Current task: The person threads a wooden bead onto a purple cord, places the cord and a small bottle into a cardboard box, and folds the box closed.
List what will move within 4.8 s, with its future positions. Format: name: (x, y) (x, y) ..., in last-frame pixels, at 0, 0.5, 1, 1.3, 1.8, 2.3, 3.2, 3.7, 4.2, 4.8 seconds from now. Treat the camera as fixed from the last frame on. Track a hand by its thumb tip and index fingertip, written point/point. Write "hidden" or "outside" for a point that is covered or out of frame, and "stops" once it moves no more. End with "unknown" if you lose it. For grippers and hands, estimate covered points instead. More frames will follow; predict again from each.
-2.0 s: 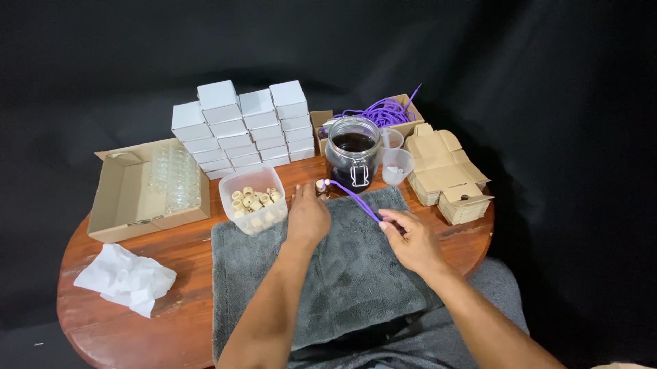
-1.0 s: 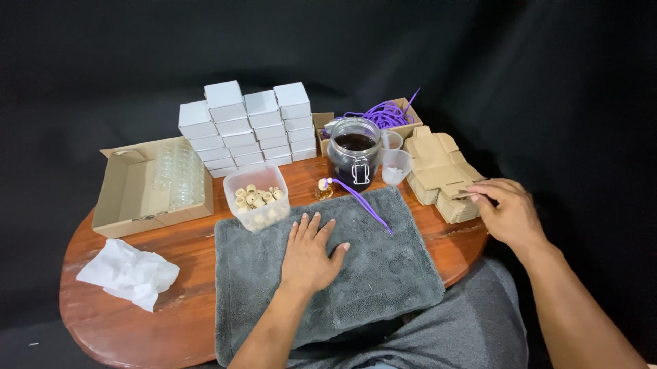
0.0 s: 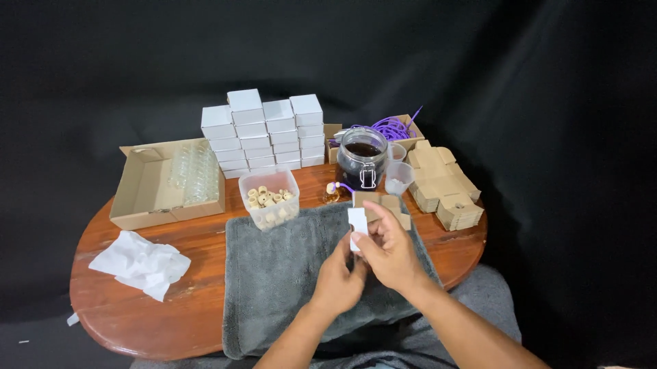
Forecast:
small folding cardboard box, white outside: (374, 217) (370, 246) (371, 250) (372, 256) (371, 259) (371, 266) (370, 273) stops
left hand: (363, 255)/(358, 226) (345, 238)/(348, 223) (338, 229)/(344, 230) (345, 236)/(339, 229) (346, 236)/(350, 226) (349, 237)/(352, 229) (349, 239)/(346, 226) (355, 241)/(347, 228) (353, 245)/(348, 227) (351, 246)/(351, 238)
right hand: (357, 236)/(363, 203) (383, 241)/(385, 217) (385, 242)/(392, 220) (394, 236)/(390, 229) (385, 232)/(377, 218) (384, 233)/(379, 223) (380, 236)/(377, 226) (384, 235)/(376, 225) (379, 238)/(376, 224) (377, 242)/(374, 227)

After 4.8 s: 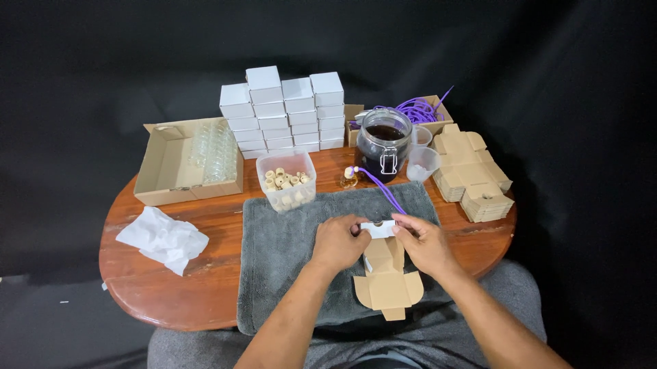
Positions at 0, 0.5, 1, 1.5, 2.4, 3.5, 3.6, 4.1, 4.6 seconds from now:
small folding cardboard box, white outside: (385, 268) (383, 269) (384, 269) (383, 268) (383, 269) (402, 263) (401, 261) (395, 255) (390, 239)
left hand: (366, 235)/(367, 226) (364, 233)/(365, 225) (364, 230)/(361, 227) (363, 228)/(357, 232) (360, 225)/(355, 231) (383, 245)/(372, 217) (379, 261)/(371, 217) stops
right hand: (394, 231)/(392, 216) (392, 233)/(388, 223) (392, 230)/(386, 227) (389, 229)/(388, 224) (388, 232)/(388, 227) (389, 225)/(380, 220) (384, 225)/(377, 218) (380, 224)/(369, 218) (409, 235)/(400, 219)

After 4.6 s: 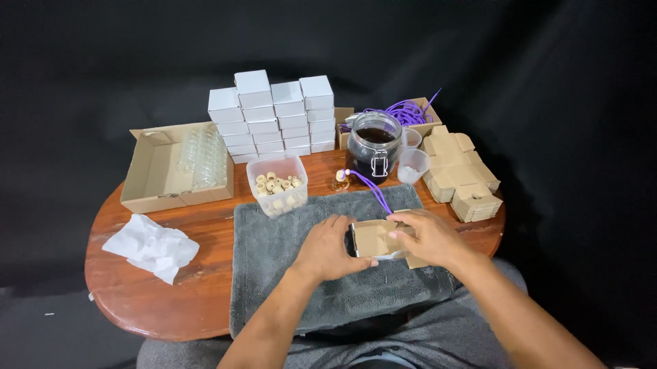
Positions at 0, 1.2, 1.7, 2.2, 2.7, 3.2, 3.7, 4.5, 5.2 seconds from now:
small glass bottle with wooden cap and purple cord: (341, 180) (341, 180) (341, 180) (341, 180) (341, 184) (340, 192) (380, 206) (363, 239) (359, 233)
small folding cardboard box, white outside: (382, 240) (391, 230) (372, 233) (357, 241) (350, 247) (353, 244) (365, 233) (367, 223) (367, 223)
left hand: (371, 263)/(354, 223) (361, 255)/(352, 223) (363, 265)/(343, 231) (375, 282)/(339, 230) (369, 280)/(338, 238) (375, 278)/(338, 236) (380, 264)/(350, 232) (371, 245)/(362, 231) (369, 237)/(359, 225)
right hand: (401, 235)/(392, 220) (345, 249)/(358, 249) (360, 256)/(355, 250) (357, 196)/(349, 173) (348, 184)/(349, 184) (351, 185)/(350, 186) (394, 199)/(389, 192) (371, 230)/(364, 227) (396, 218)/(388, 208)

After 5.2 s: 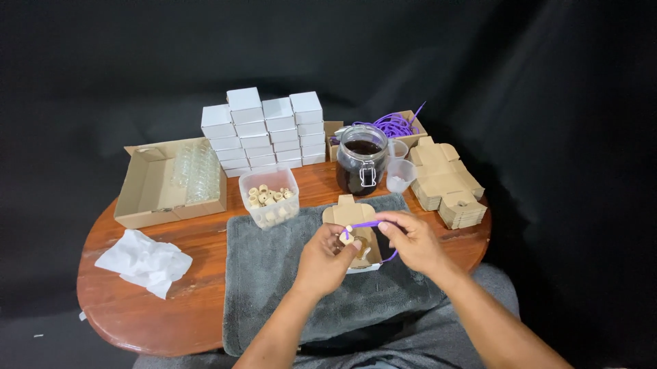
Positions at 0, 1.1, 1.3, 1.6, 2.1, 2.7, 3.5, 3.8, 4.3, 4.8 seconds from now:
small glass bottle with wooden cap and purple cord: (348, 242) (355, 250) (354, 253) (359, 255) (364, 257) (368, 260) (359, 254) stops
left hand: (358, 245)/(348, 234) (356, 254)/(344, 247) (357, 258)/(347, 250) (357, 264)/(352, 247) (356, 259)/(349, 246) (364, 260)/(363, 251) (359, 254)/(360, 243) (353, 250)/(352, 240) (355, 253)/(353, 246) (351, 251)/(351, 246)
right hand: (383, 226)/(375, 216) (366, 270)/(358, 239) (370, 265)/(357, 243) (367, 264)/(355, 246) (384, 244)/(367, 237) (380, 276)/(377, 272) (371, 256)/(362, 239) (367, 253)/(359, 250) (372, 252)/(364, 252) (376, 253)/(364, 252)

